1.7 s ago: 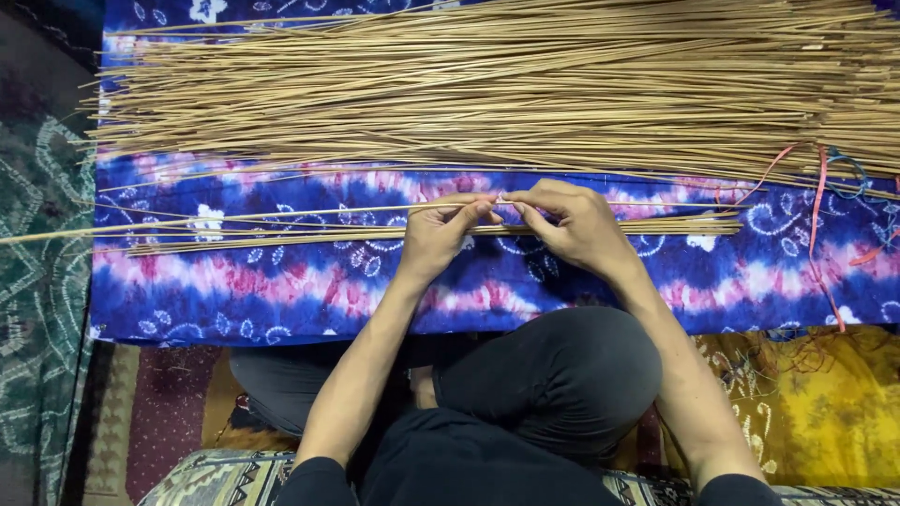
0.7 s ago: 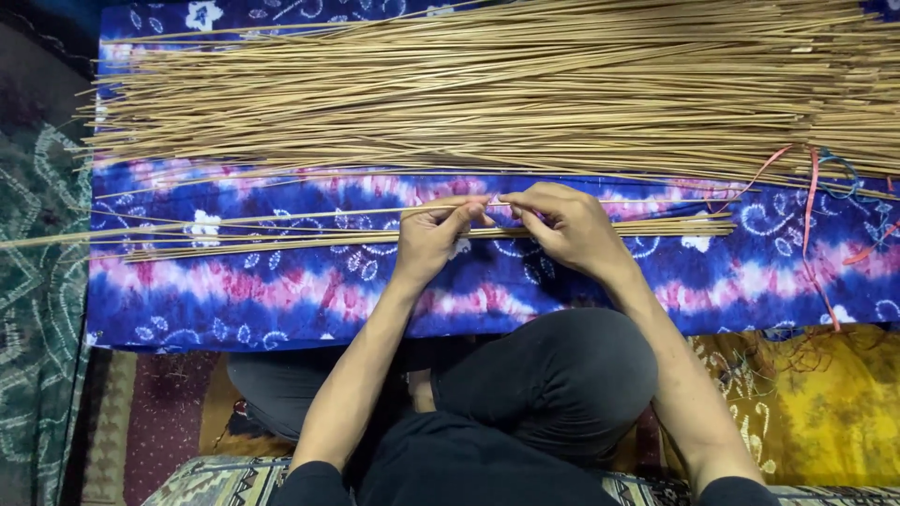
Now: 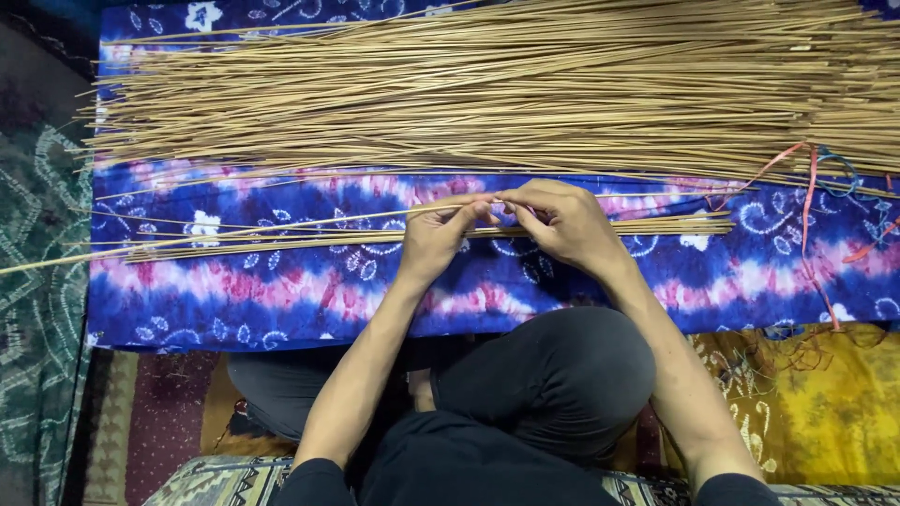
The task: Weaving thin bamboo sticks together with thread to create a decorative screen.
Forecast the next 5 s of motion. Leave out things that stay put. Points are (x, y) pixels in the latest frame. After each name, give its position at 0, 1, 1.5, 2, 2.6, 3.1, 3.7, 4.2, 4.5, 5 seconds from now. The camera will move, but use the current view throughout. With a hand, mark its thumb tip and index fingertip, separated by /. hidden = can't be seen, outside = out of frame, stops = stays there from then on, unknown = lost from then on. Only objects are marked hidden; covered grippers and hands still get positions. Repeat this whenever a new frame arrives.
single thin bamboo stick: (398, 212) (385, 189) (360, 196) (334, 209) (324, 234) (313, 239) (302, 236) (295, 241) (296, 164) (338, 198)
left hand: (487, 208)/(492, 195) (435, 182)/(444, 179) (448, 188)/(460, 185) (462, 196)/(471, 193) (486, 216)/(492, 213) (485, 223)/(491, 219) (484, 219)/(493, 223) (476, 209)/(505, 225) (455, 231)/(457, 236) (452, 194)/(459, 182)
right hand: (515, 209)/(500, 203) (523, 192)/(517, 188) (530, 195)/(522, 188) (525, 200)/(519, 191) (518, 215)/(514, 212) (528, 224)/(522, 221) (568, 203)/(544, 210) (558, 197)/(545, 219) (602, 177)/(581, 211) (640, 169)/(615, 212)

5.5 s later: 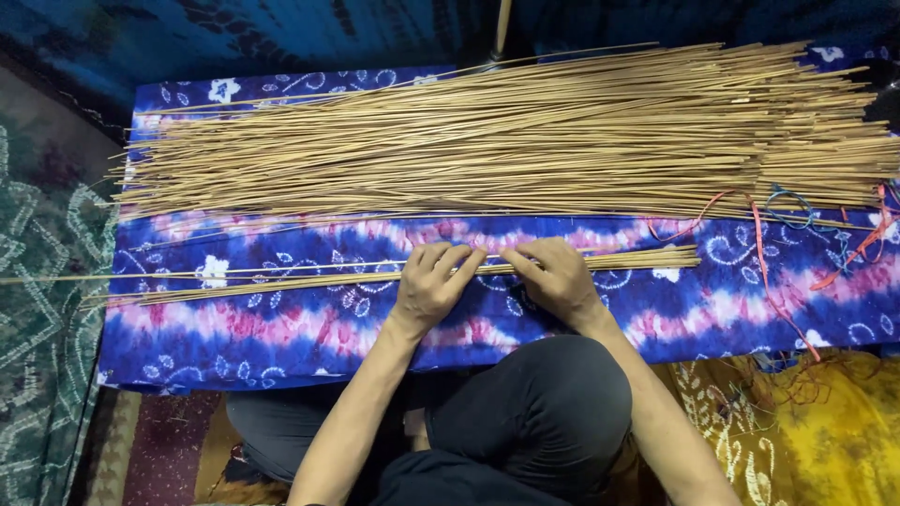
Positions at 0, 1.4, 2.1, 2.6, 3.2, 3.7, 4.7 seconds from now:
small bundle of bamboo sticks: (412, 274) (418, 271) (409, 265) (407, 277) (400, 291) (397, 286) (376, 294)
left hand: (472, 256)/(486, 249) (482, 273)/(485, 265) (482, 262)/(489, 255) (495, 286)/(479, 265) (491, 297)/(475, 280) (492, 284)/(477, 277) (494, 282)/(474, 280)
right hand: (519, 258)/(502, 252) (535, 239)/(560, 267) (543, 237)/(564, 268) (532, 239)/(555, 270) (531, 245)/(556, 273) (535, 244)/(560, 275) (649, 218)/(628, 244)

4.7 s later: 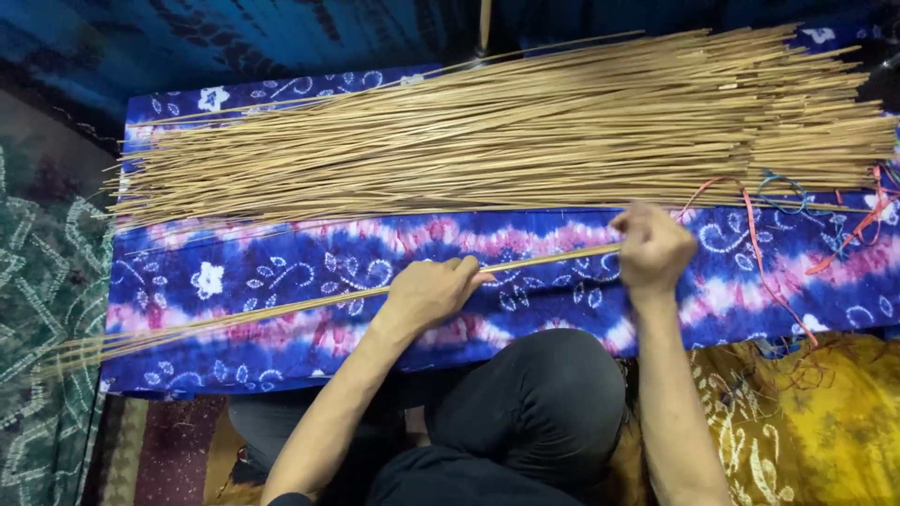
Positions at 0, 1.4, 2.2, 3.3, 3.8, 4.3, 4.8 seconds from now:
small bundle of bamboo sticks: (368, 292) (357, 301) (368, 283) (415, 269) (418, 263) (405, 266) (409, 264)
left hand: (482, 276)/(463, 275) (491, 287)/(473, 286) (477, 271)/(462, 271) (441, 267)/(420, 273) (434, 265)/(419, 264) (422, 265)/(419, 263) (417, 262)/(419, 257)
right hand: (635, 206)/(616, 234) (673, 193)/(572, 198) (532, 240)/(555, 268) (503, 259)/(505, 256) (515, 257)/(516, 247) (508, 257)/(510, 241) (506, 256)/(507, 240)

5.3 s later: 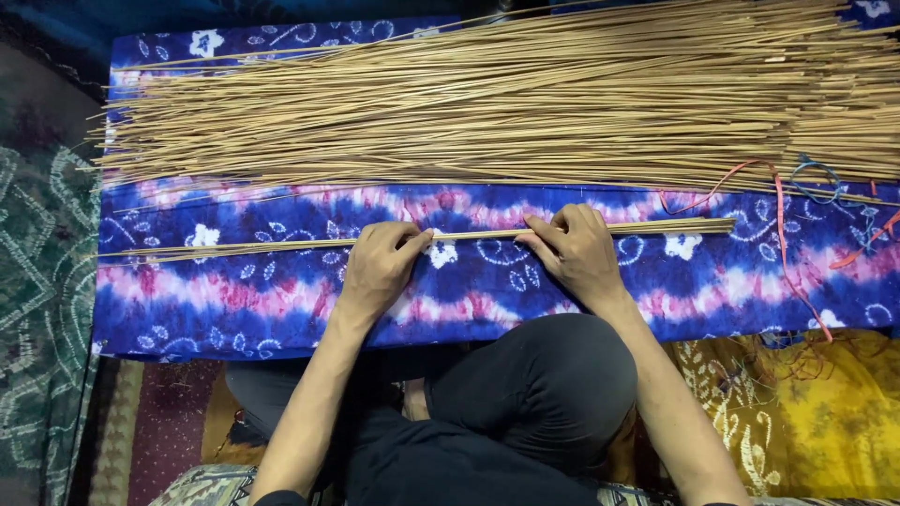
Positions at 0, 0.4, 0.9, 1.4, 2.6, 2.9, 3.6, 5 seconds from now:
single thin bamboo stick: hidden hidden hidden hidden (376, 256) (361, 242) (369, 248) (377, 261)
left hand: (424, 237)/(432, 236) (431, 242)/(434, 224) (463, 100)/(461, 65) (460, 80)/(458, 66) (452, 244)/(465, 238) (434, 235)/(449, 231) (460, 243)/(471, 236) (482, 233)/(478, 228)
right hand: (522, 234)/(527, 222) (519, 237)/(523, 216) (544, 89)/(540, 67) (550, 70)/(551, 65) (531, 237)/(521, 231) (533, 235)/(523, 230) (542, 239)/(533, 235) (514, 236)/(507, 225)

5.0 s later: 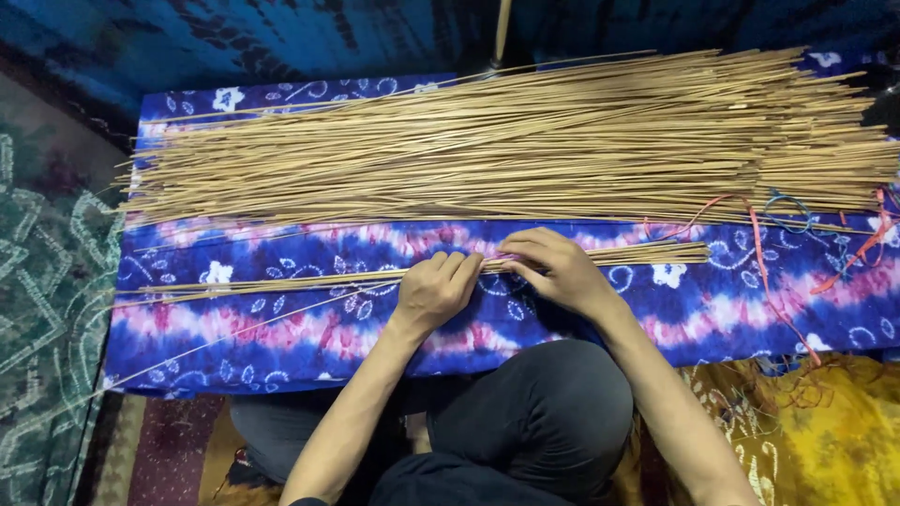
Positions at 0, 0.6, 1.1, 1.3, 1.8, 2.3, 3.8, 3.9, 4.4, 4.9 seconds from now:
single thin bamboo stick: (380, 288) (374, 284) (376, 285) (376, 287) (375, 285) (373, 259) stops
left hand: (479, 260)/(475, 255) (468, 267)/(452, 267) (465, 270)/(459, 269) (465, 270)/(462, 268) (464, 267)/(461, 267) (465, 253)/(456, 251) (474, 260)/(457, 263) (480, 263)/(455, 260) (471, 257)/(465, 259) (470, 259)/(482, 249)

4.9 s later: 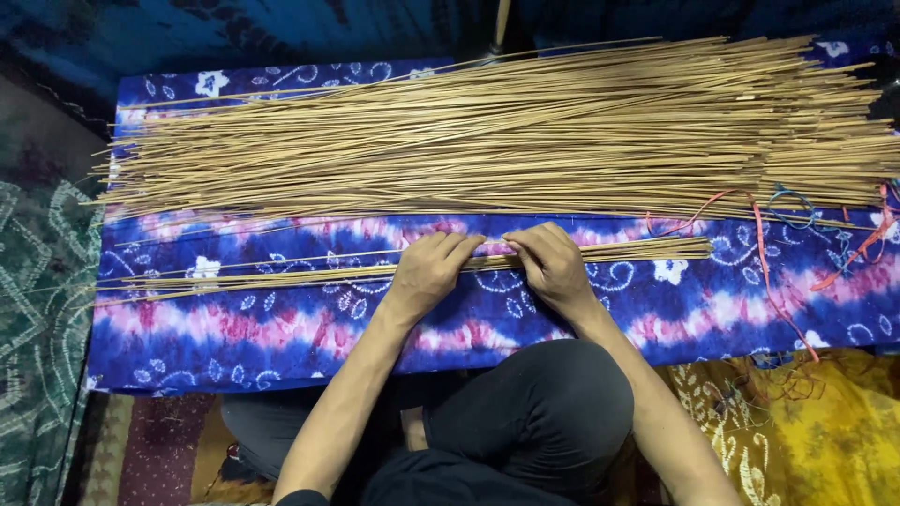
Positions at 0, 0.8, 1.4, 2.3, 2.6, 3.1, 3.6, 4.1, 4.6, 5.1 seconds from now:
single thin bamboo stick: (368, 253) (377, 246) (401, 253) (432, 232) (445, 239) (481, 244) (504, 244) (549, 244) (582, 244) (606, 240)
left hand: (470, 247)/(482, 238) (456, 239)/(470, 232) (474, 245)/(484, 237) (443, 231)/(452, 223) (444, 241)/(458, 234) (453, 243)/(467, 236) (449, 242)/(462, 233) (464, 241)/(476, 236) (460, 235)/(469, 230) (441, 225)/(449, 218)
right hand: (510, 243)/(504, 238) (519, 237)/(512, 234) (510, 243)/(503, 237) (532, 231)/(527, 222) (517, 240)/(515, 232) (510, 242)/(509, 234) (516, 242)/(513, 233) (506, 243)/(500, 234) (514, 236)/(507, 228) (528, 228)/(524, 221)

